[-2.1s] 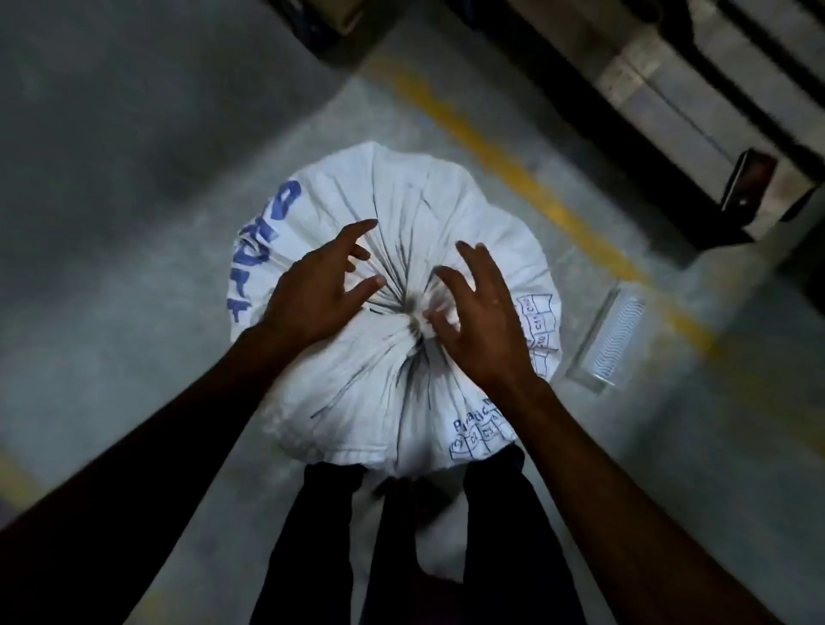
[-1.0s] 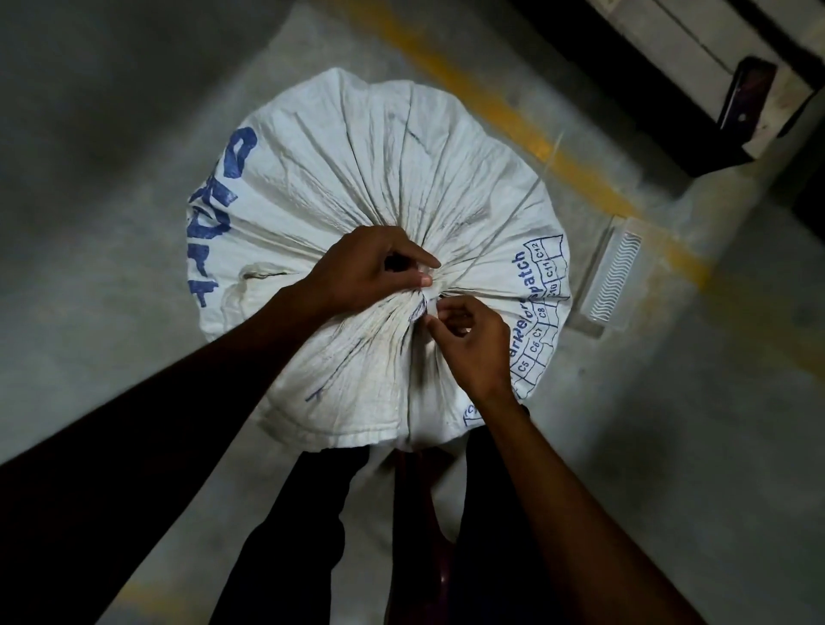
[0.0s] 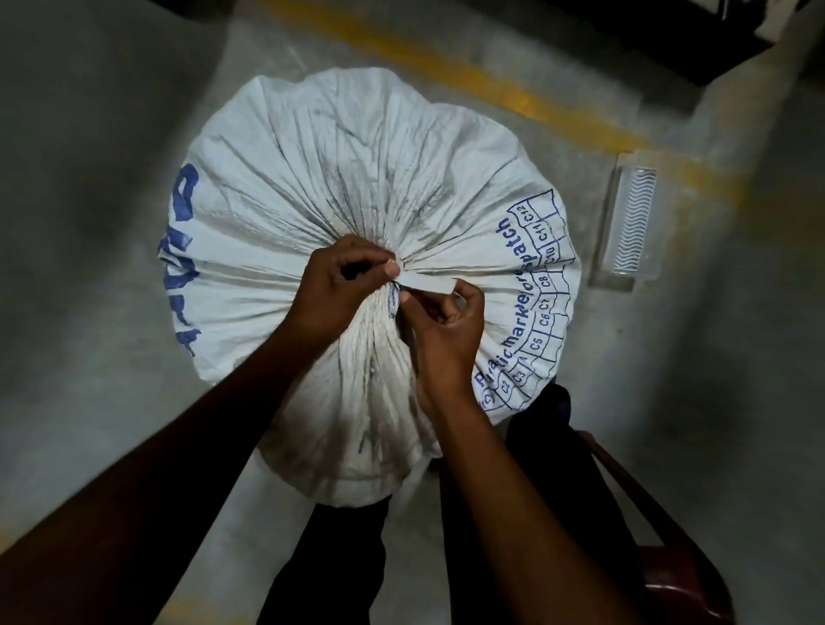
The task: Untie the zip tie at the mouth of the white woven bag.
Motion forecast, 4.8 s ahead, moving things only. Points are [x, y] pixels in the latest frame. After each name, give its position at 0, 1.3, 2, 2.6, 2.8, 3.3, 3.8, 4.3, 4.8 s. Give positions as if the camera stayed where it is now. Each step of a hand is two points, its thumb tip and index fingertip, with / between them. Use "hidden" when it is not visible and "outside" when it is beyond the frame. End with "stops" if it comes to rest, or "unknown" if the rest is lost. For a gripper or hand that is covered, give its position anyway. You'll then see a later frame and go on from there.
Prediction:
white plastic zip tie: [410, 276] [389, 259] [413, 250] [461, 288] [465, 293] [416, 201] [326, 154] outside outside
left hand: [393, 271]/[394, 264] [360, 253]/[373, 259] [367, 248]/[368, 252] [325, 214]/[325, 215] [369, 199]/[366, 198] [402, 192]/[397, 182] [317, 173]/[310, 165] outside outside
right hand: [401, 299]/[439, 284] [425, 272]/[440, 294] [459, 255]/[445, 268] [490, 236]/[485, 220] [497, 228]/[526, 185] [441, 209]/[430, 194] [408, 161]/[402, 169] [409, 88]/[420, 90] outside

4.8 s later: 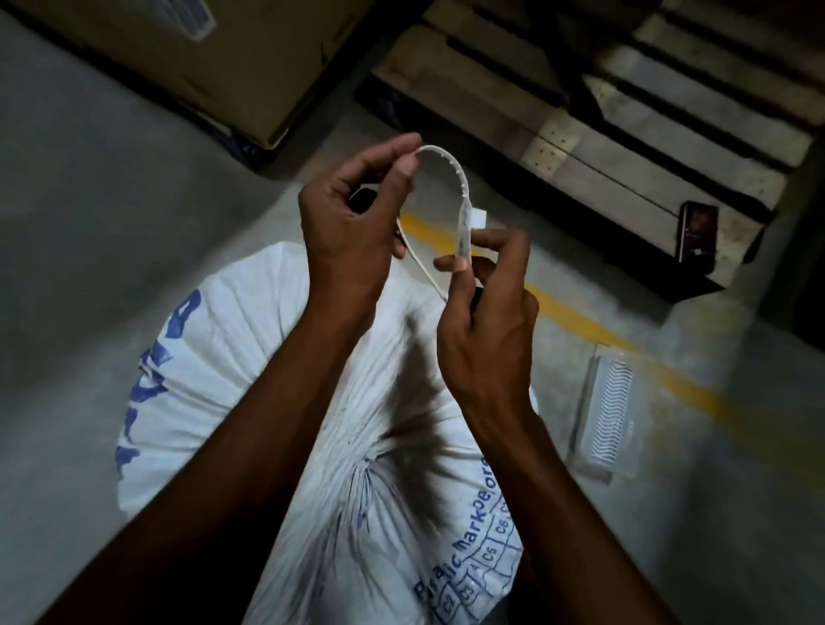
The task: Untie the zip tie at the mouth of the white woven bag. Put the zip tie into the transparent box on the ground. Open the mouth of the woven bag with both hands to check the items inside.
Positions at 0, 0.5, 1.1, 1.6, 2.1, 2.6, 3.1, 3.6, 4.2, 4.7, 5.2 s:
white woven bag: [333, 438] [333, 438] [333, 438] [333, 438] [333, 438] [333, 438] [333, 438] [333, 438] [333, 438] [350, 391] [343, 412]
white plastic zip tie: [445, 157] [518, 202] [679, 363] [633, 371] [628, 393] [623, 379] stops
left hand: [403, 166]/[405, 145] [485, 213]/[488, 187] [674, 368]/[675, 350] [623, 378]/[631, 368] [609, 374]/[608, 371] [628, 388]/[630, 353] [605, 334]/[582, 270] [303, 438]/[259, 363] [276, 469]/[260, 417] [238, 577]/[226, 502] [189, 564]/[171, 477]
right hand: [464, 262]/[473, 245] [507, 298]/[524, 284] [671, 413]/[692, 411] [630, 408]/[636, 406] [636, 426]/[635, 421] [643, 401]/[655, 379] [620, 349]/[640, 293] [329, 501]/[335, 410] outside outside [273, 486]/[293, 501]

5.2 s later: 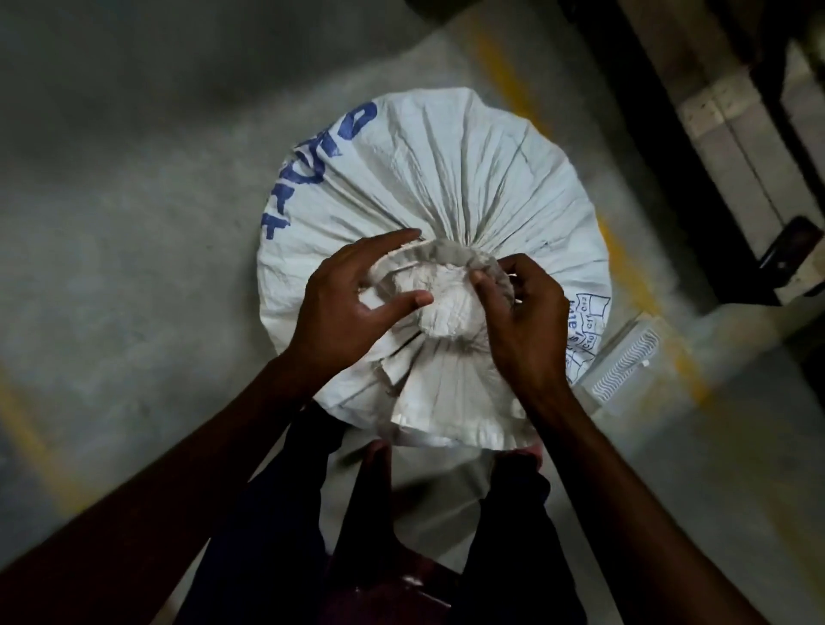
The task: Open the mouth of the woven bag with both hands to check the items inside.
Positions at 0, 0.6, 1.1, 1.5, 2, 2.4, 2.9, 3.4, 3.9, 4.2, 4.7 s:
white woven bag: [434, 268] [423, 276] [422, 279] [425, 279] [424, 277] [421, 272] [421, 268] [419, 264] [419, 266] [419, 268] [411, 266]
left hand: [430, 290]/[412, 234] [491, 159]/[482, 110] [476, 160]/[468, 111] [467, 214]/[457, 171] [462, 231]/[443, 241] [455, 184]/[436, 194] [475, 283]/[483, 278] [475, 310]/[479, 272] [464, 306]/[446, 289] [451, 310]/[432, 290] [429, 307]/[433, 251]
right hand: [479, 270]/[485, 286] [499, 238]/[538, 183] [465, 296]/[467, 264] [498, 263]/[477, 246] [524, 241]/[503, 232] [493, 304]/[485, 287] [498, 333]/[491, 294] [509, 317]/[501, 303] [491, 341]/[481, 289] [507, 322]/[511, 317] [529, 343]/[528, 339]

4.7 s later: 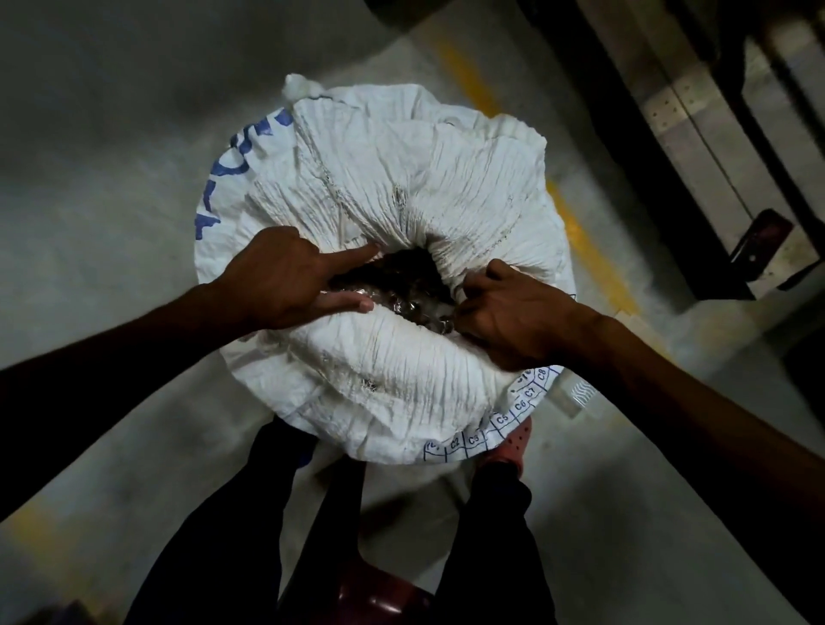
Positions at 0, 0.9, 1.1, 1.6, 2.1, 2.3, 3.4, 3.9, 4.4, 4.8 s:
white woven bag: [384, 271] [391, 274] [387, 275] [383, 277] [383, 283] [379, 287] [371, 273] [374, 276] [360, 286] [353, 285]
left hand: [367, 302]/[376, 244] [383, 301]/[386, 231] [368, 279]/[363, 203] [369, 274]/[357, 189] [386, 219]/[369, 143] [386, 198]/[375, 132] [311, 275]/[318, 204] [348, 285]/[344, 201] [344, 251]/[327, 147] [297, 324]/[304, 214]
right hand: [482, 339]/[481, 336] [443, 374]/[424, 315] [465, 373]/[432, 316] [446, 412]/[481, 378] [415, 438]/[366, 369] [397, 453]/[339, 393] [458, 354]/[435, 257] [405, 400]/[372, 334] [403, 459]/[357, 390] [394, 436]/[348, 380]

